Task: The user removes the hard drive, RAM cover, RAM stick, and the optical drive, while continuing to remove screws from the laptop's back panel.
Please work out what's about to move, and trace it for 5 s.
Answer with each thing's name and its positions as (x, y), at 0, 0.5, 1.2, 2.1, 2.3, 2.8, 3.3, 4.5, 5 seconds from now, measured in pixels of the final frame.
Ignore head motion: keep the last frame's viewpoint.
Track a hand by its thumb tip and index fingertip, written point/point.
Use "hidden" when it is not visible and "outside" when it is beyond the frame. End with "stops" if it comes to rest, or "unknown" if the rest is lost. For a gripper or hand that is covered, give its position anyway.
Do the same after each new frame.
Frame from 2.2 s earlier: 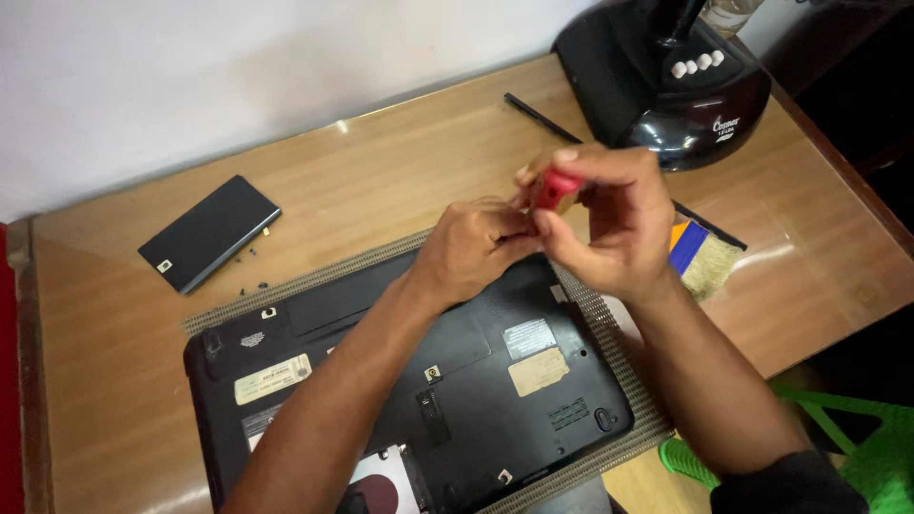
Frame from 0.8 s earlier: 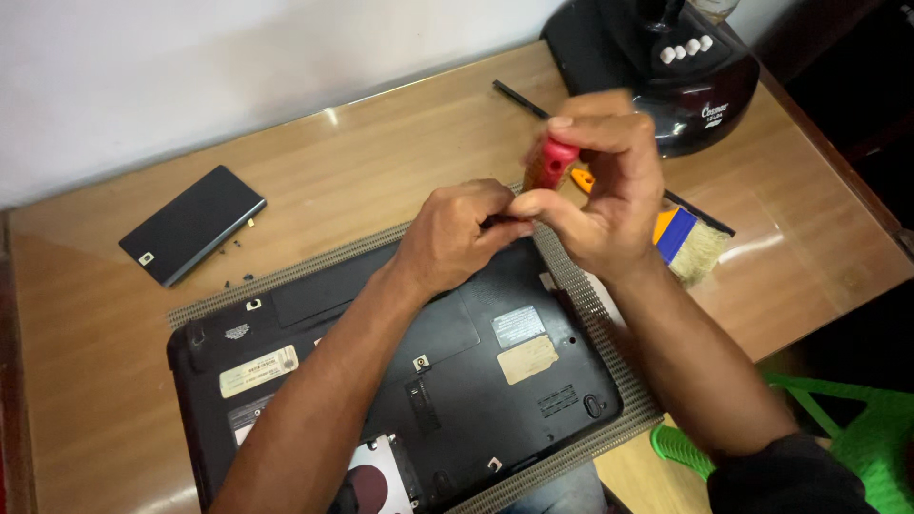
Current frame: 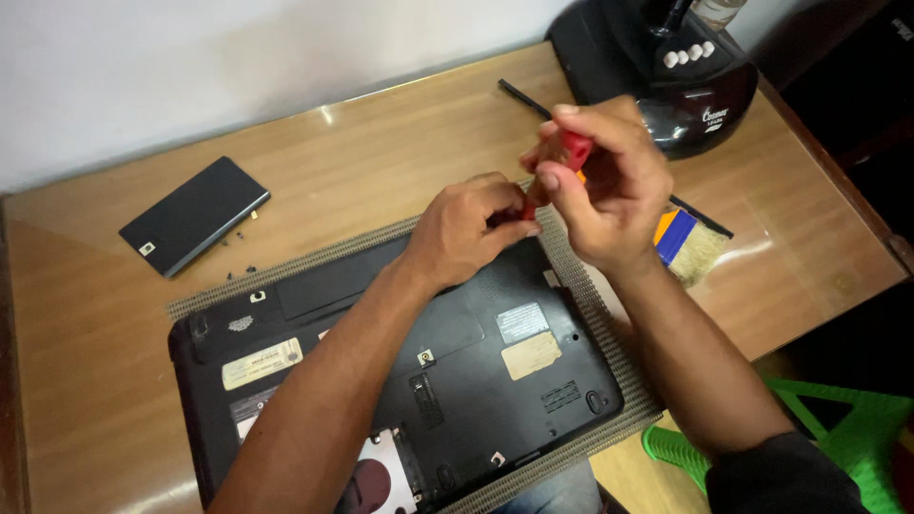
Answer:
red and yellow screwdriver: (557, 163) (549, 206) (532, 194) (552, 141) (556, 139) (540, 142) (639, 110) (577, 193) (634, 158)
left hand: (538, 227)/(522, 220) (542, 227)/(523, 219) (530, 220)/(526, 219) (534, 213)/(527, 226) (535, 213)/(527, 222) (529, 215)/(512, 229) (493, 205)/(510, 182) (506, 285)/(453, 235) (508, 279)/(456, 235)
right hand: (547, 161)/(563, 115) (616, 150)/(568, 175) (565, 91)/(518, 124) (532, 143)/(533, 92) (531, 140)/(540, 81) (515, 143)/(531, 80) (627, 92)/(666, 11) (557, 180)/(543, 176) (667, 155)/(698, 112)

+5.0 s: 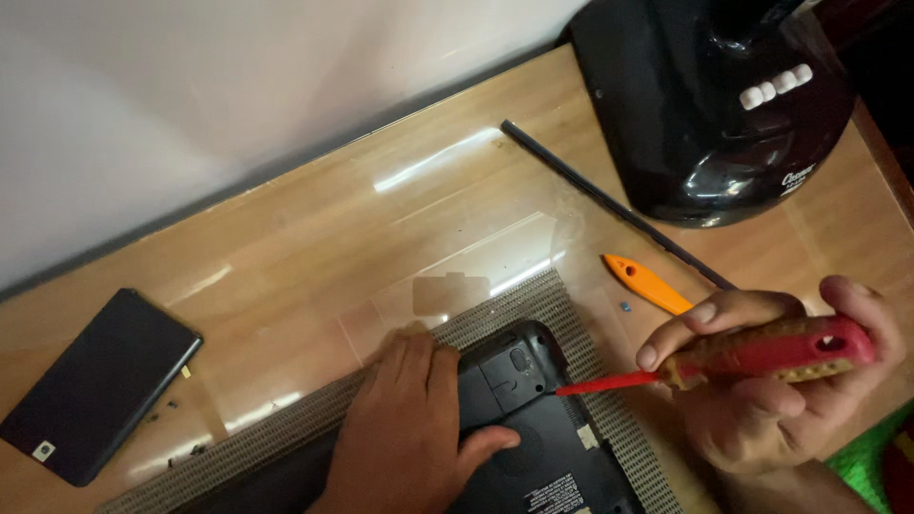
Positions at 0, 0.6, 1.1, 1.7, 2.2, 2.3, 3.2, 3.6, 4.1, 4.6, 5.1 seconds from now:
red and yellow screwdriver: (721, 360) (687, 444) (633, 444) (631, 472) (635, 470) (639, 459) (654, 433) (658, 428) (661, 443) (650, 462) (664, 460)
right hand: (790, 404)/(831, 299) (821, 484)/(829, 452) (549, 471)/(709, 443) (593, 495)/(724, 497) (591, 479)/(710, 472) (589, 470)/(722, 452) (614, 429)/(727, 401) (610, 420)/(726, 397) (616, 424)/(733, 407) (600, 448)/(709, 445) (620, 443)/(739, 440)

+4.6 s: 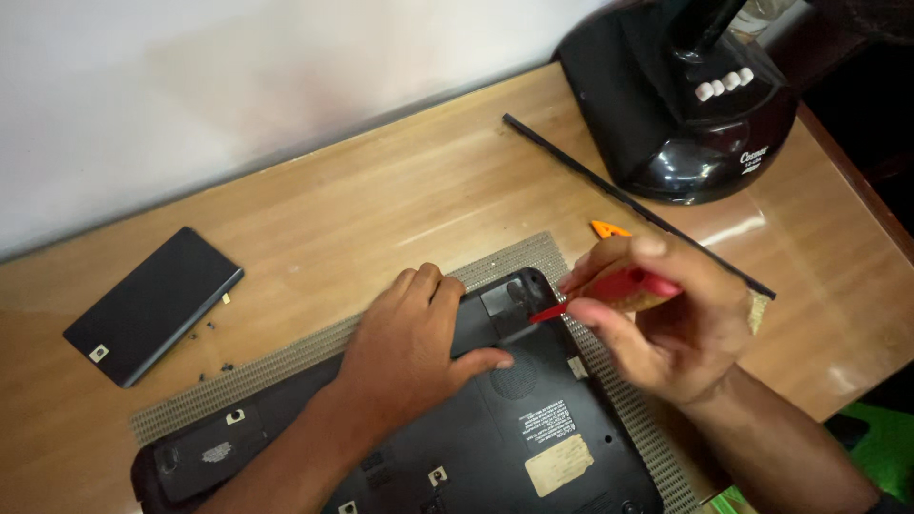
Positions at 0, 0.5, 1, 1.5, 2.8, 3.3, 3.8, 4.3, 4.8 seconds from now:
red and yellow screwdriver: (611, 293) (621, 286) (620, 297) (621, 293) (599, 307) (599, 299) (601, 298) (628, 271) (631, 266)
right hand: (576, 306)/(647, 248) (590, 291)/(669, 241) (589, 308)/(670, 256) (592, 297)/(673, 249) (565, 331)/(631, 270) (582, 334)/(619, 259) (573, 323)/(623, 255) (606, 273)/(670, 215) (611, 273)/(675, 216)

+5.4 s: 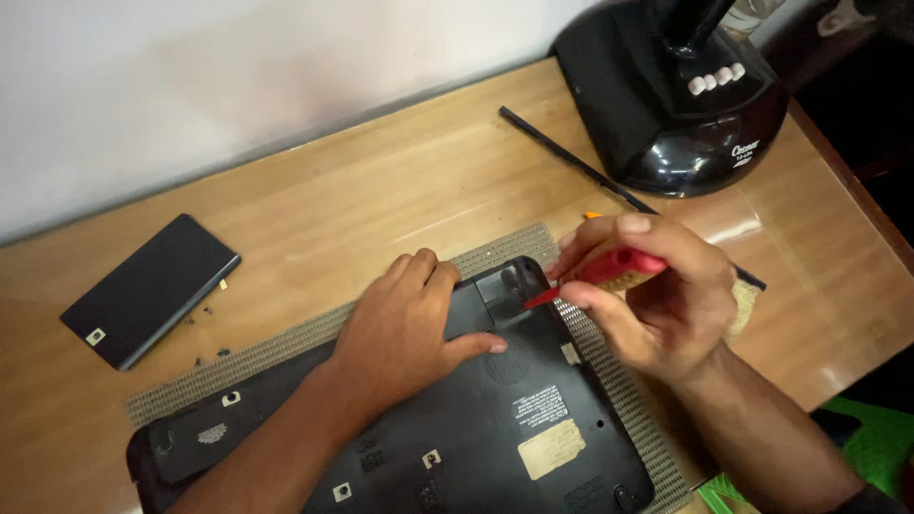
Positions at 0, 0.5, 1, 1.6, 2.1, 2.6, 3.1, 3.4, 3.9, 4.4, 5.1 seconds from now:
red and yellow screwdriver: (600, 274) (584, 291) (585, 277) (580, 280) (592, 264) (596, 268) (587, 274) (602, 273) (610, 275) (595, 268) (532, 329)
left hand: (503, 349)/(454, 287) (504, 349)/(450, 283) (516, 344)/(489, 272) (579, 316)/(604, 268) (598, 305)/(617, 292) (601, 306)/(604, 308) (574, 312)/(572, 308) (596, 314)/(584, 308) (579, 300)/(621, 275) (586, 308)/(598, 262) (542, 314)/(526, 330)
right hand: (567, 293)/(630, 228) (550, 307)/(599, 243) (531, 281)/(602, 223) (570, 312)/(570, 243) (580, 295)/(586, 210) (553, 298)/(569, 205) (538, 304)/(561, 222) (559, 298)/(597, 227) (607, 296)/(585, 239) (600, 280)/(596, 217) (549, 278)/(511, 301)

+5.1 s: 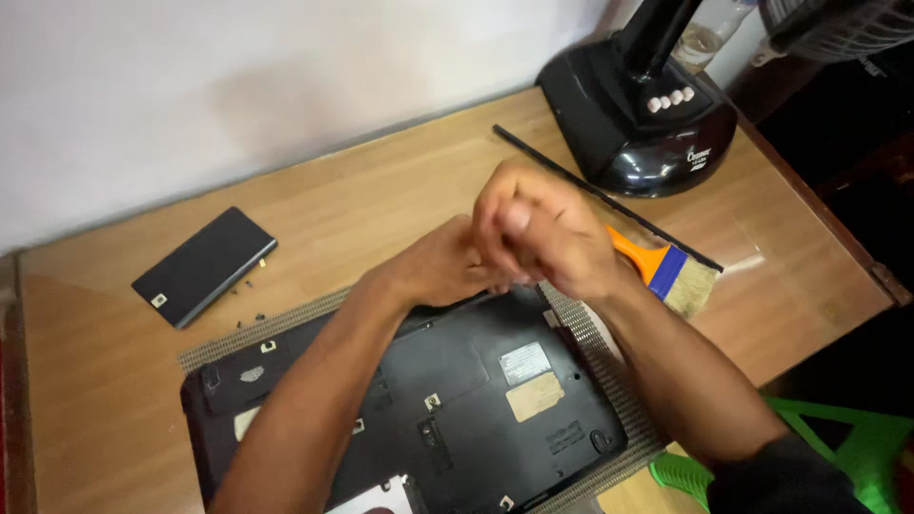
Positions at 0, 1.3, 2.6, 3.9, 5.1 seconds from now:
red and yellow screwdriver: (508, 271) (538, 206) (527, 220) (571, 177) (561, 260)
left hand: (522, 274)/(510, 289) (531, 246)/(537, 263) (527, 260)/(528, 274) (527, 268)/(533, 280) (508, 306)/(457, 275)
right hand: (510, 207)/(488, 235) (554, 96)/(550, 146) (549, 126)/(534, 163) (607, 81)/(593, 94) (526, 260)/(520, 247)

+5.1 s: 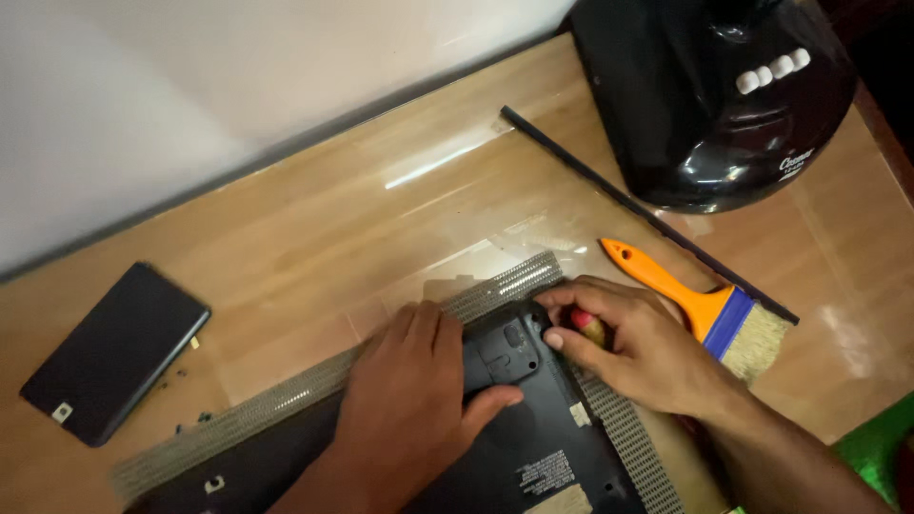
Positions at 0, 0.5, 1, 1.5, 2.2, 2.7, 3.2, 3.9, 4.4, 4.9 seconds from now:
red and yellow screwdriver: (597, 334) (621, 333) (715, 368) (630, 389) (556, 396) (591, 391) (599, 403) (607, 384) stops
left hand: (523, 395)/(455, 347) (530, 401)/(453, 347) (531, 403)/(457, 347) (530, 404)/(458, 339) (523, 404)/(460, 347) (556, 388)/(550, 384) (548, 389)/(556, 380) (549, 387)/(560, 371) (543, 386)/(557, 373) (542, 383)/(523, 393)
right hand: (549, 335)/(540, 303) (578, 308)/(556, 299) (897, 385)/(870, 391) (771, 450)/(774, 457) (573, 471)/outside (593, 438)/(586, 408) (567, 423)/(608, 401) (553, 404)/(651, 370) (550, 399)/(637, 365) (540, 386)/(645, 367)

